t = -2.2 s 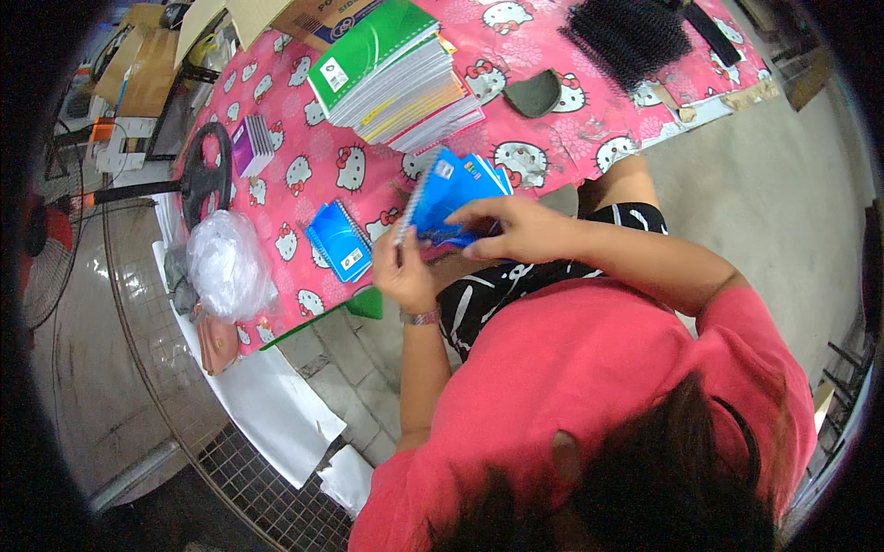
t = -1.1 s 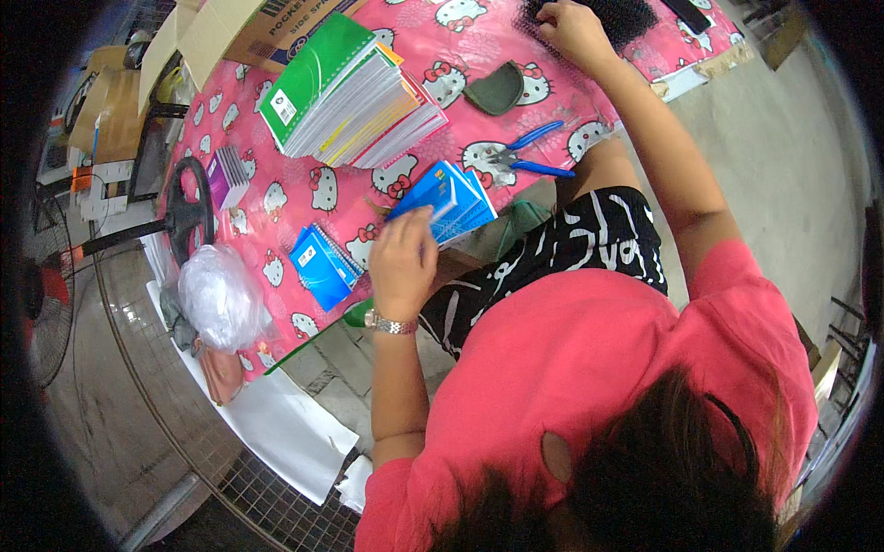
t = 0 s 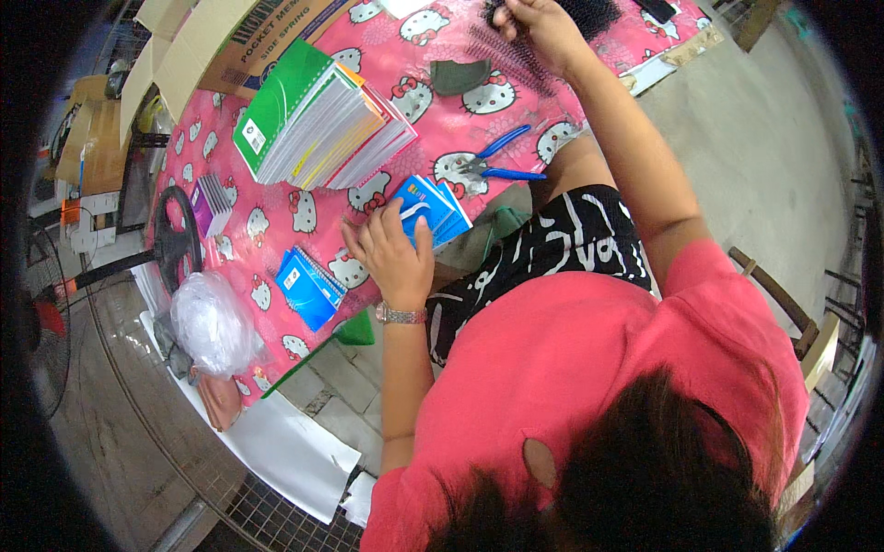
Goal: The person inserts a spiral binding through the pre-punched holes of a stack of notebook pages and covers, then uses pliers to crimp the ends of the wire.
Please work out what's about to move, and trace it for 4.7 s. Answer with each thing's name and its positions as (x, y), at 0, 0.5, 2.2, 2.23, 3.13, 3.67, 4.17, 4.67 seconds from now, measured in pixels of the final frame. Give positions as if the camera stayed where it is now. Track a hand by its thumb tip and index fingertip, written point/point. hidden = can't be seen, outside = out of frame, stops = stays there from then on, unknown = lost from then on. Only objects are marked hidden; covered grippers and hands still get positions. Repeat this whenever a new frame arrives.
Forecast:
dark green rubber pad: (459, 76) (459, 76) (446, 82) (445, 82) (424, 216) (402, 215) (417, 154) (419, 153)
blue pocket notebook: (409, 215) (409, 219) (410, 222) (410, 222) (418, 238) (412, 233) (398, 228) (396, 233)
black spiral coil: hidden (451, 206) hidden hidden (475, 221) (467, 213) hidden hidden
left hand: (423, 216)/(398, 200) (410, 225)/(402, 217) (415, 224)/(402, 215) (415, 224)/(403, 216) (422, 237)/(398, 221) (413, 234)/(390, 223) (393, 232)/(383, 225) (395, 236)/(386, 230)
right hand: outside (437, 206)/(416, 201) (430, 102)/(449, 77) (431, 101)/(448, 76) (440, 227)/(408, 220) (425, 223)/(395, 220) (420, 224)/(422, 208) (417, 219)/(407, 209)

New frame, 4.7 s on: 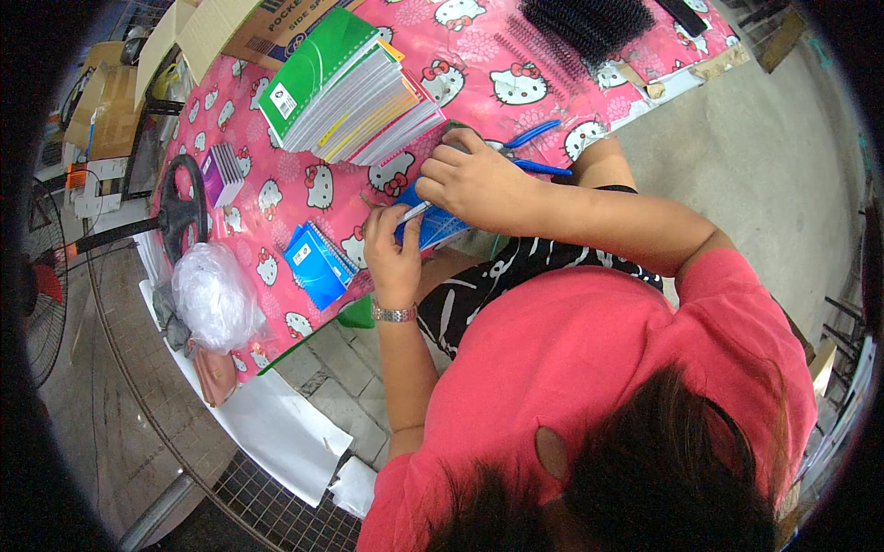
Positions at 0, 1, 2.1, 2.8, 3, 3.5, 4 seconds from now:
blue-handled pliers: (525, 152) (525, 152) (525, 152) (525, 152) (519, 166) (432, 239) (494, 186)
dark green rubber pad: (454, 134) (442, 171) (405, 201) (483, 101) stops
blue pocket notebook: (418, 214) (437, 215) (438, 213) (420, 202) (427, 196) (428, 192) (345, 251)
black spiral coil: hidden (485, 200) (442, 208) (405, 190) (412, 184) (414, 183) (348, 245)
left hand: (416, 217)/(406, 210) (425, 222)/(410, 212) (406, 217)/(381, 199) (384, 229)/(382, 224) (394, 219)/(384, 209) (401, 228)/(396, 215) (321, 265)/(315, 253)
right hand: (442, 202)/(432, 190) (470, 189)/(441, 176) (428, 205)/(402, 203) (521, 170)/(505, 128) (538, 184)/(517, 148) (455, 254)/(429, 217) (505, 208)/(484, 169)

